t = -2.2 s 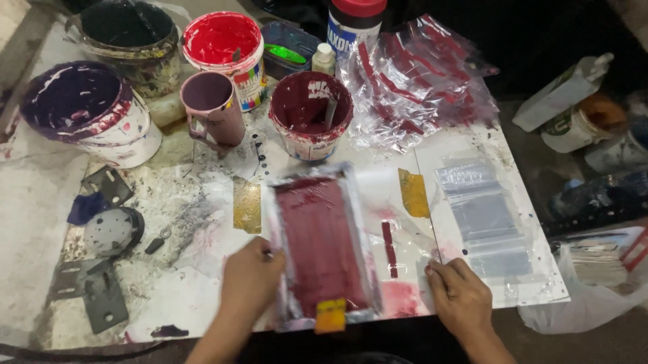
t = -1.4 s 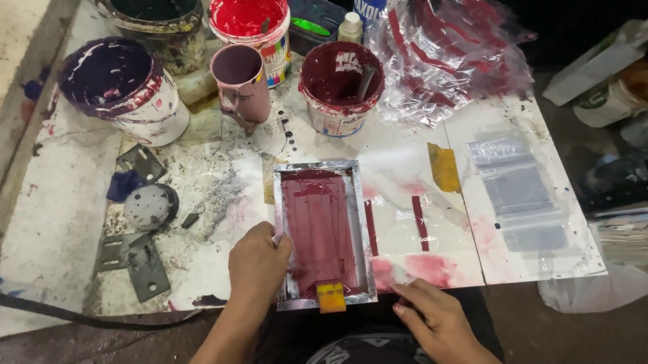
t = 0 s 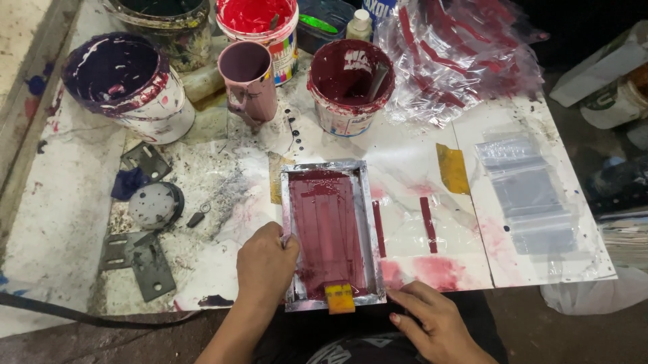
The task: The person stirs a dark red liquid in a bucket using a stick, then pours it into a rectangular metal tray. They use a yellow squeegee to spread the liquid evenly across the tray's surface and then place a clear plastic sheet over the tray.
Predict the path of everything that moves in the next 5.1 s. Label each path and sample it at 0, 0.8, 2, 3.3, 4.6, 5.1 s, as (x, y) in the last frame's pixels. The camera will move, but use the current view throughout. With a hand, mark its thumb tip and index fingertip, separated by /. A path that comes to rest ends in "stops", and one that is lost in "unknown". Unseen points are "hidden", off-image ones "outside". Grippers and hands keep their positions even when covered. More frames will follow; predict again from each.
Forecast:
small yellow squeegee: (339, 298) (339, 298) (339, 298) (339, 298) (340, 270) (328, 185)
left hand: (288, 239)/(281, 247) (289, 238)/(281, 245) (290, 238)/(281, 246) (281, 241)/(267, 230) (325, 309)/(295, 246) (323, 309)/(295, 251)
right hand: (393, 314)/(387, 290) (393, 315)/(387, 289) (391, 314)/(386, 291) (394, 313)/(391, 292) (340, 274)/(352, 281) (336, 182)/(339, 182)

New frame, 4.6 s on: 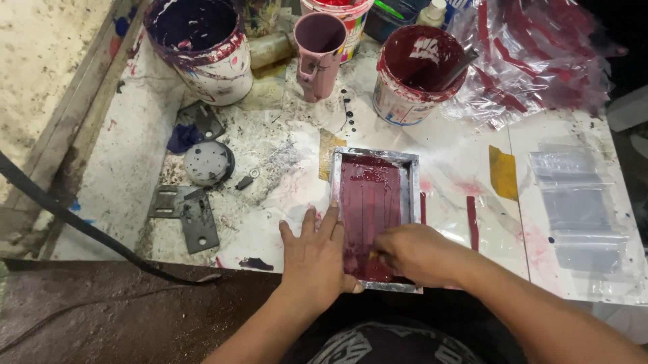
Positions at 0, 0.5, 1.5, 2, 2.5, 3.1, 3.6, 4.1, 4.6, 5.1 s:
small yellow squeegee: (379, 255) (380, 170) (374, 181) (370, 164) (361, 177) (369, 172) (375, 214) (373, 211) (377, 193) (381, 261)
right hand: (380, 258)/(392, 267) (392, 167)/(392, 168) (381, 174)/(382, 174) (378, 159)/(382, 160) (368, 177)/(360, 176) (378, 173)/(386, 177) (385, 212)/(387, 217) (383, 215)/(373, 206) (385, 190)/(384, 188) (391, 258)/(395, 266)

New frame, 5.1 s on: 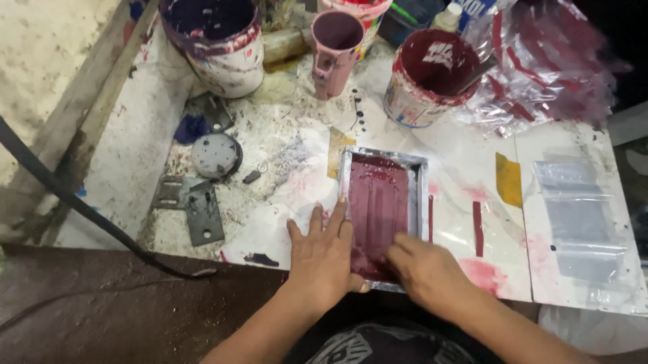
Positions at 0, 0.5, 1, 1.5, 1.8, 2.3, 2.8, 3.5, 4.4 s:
small yellow squeegee: (388, 263) (386, 243) (380, 170) (381, 170) (372, 200) (390, 252) (381, 183) (382, 192) (378, 183)
right hand: (398, 260)/(402, 269) (389, 236)/(391, 248) (389, 171)/(385, 166) (388, 172)/(384, 164) (376, 200)/(377, 196) (389, 253)/(384, 257) (387, 179)/(389, 176) (393, 191)/(382, 190) (384, 179)/(386, 175)

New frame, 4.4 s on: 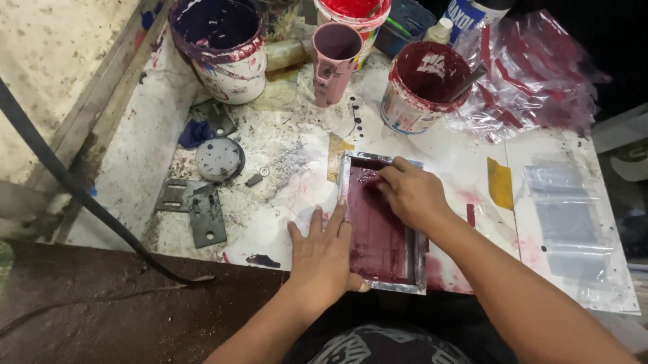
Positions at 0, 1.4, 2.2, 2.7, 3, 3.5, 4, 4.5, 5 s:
small yellow squeegee: (375, 187) (376, 237) (383, 199) (372, 248) (380, 235) (359, 205) (386, 238) (369, 176) (391, 242)
right hand: (381, 184)/(383, 179) (389, 247)/(376, 232) (391, 197)/(386, 195) (382, 253)/(382, 249) (388, 230)/(389, 227) (362, 199)/(357, 195) (390, 233)/(389, 234) (371, 177)/(374, 175) (396, 235)/(395, 229)

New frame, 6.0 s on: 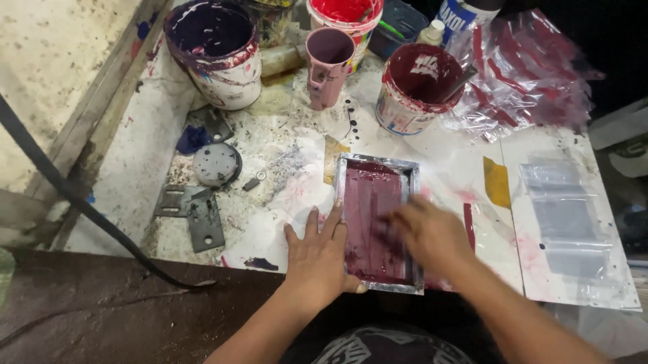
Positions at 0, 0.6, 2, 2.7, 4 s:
metal screen-printing frame with red ink: (379, 223) (379, 223) (375, 224) (371, 227) (253, 190)
small yellow squeegee: (385, 223) (370, 275) (289, 222) stops
left hand: (364, 289)/(344, 227) (362, 289)/(342, 229) (342, 222)/(328, 204) (343, 219)/(329, 223) (213, 187)/(200, 202)
right hand: (392, 219)/(392, 217) (380, 281)/(375, 273) unknown

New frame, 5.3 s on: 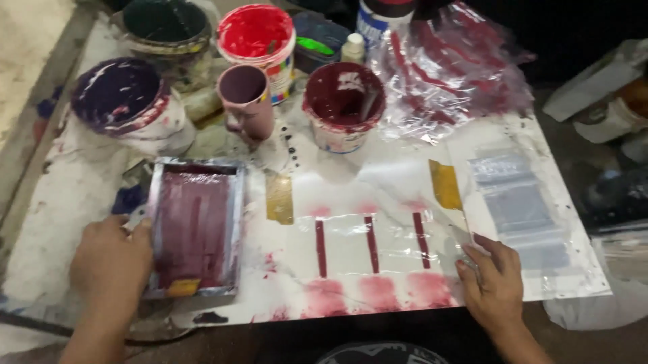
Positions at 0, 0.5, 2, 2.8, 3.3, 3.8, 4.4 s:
clear plastic sheet with red stripes: (372, 244) (372, 244) (370, 242) (381, 222) (460, 126) (479, 28) (489, 47)
left hand: (145, 224)/(130, 226) (279, 261)/(267, 244) (280, 223)/(281, 216) (298, 214)/(293, 225) (379, 112)/(383, 114) (392, 28)/(398, 37) (437, 41)/(432, 40)
right hand: (463, 260)/(467, 247) (531, 236)/(537, 226) (466, 247)/(469, 226) (483, 226)/(481, 223) (563, 120)/(560, 129) (575, 16)/(572, 23) (543, 82)/(553, 54)

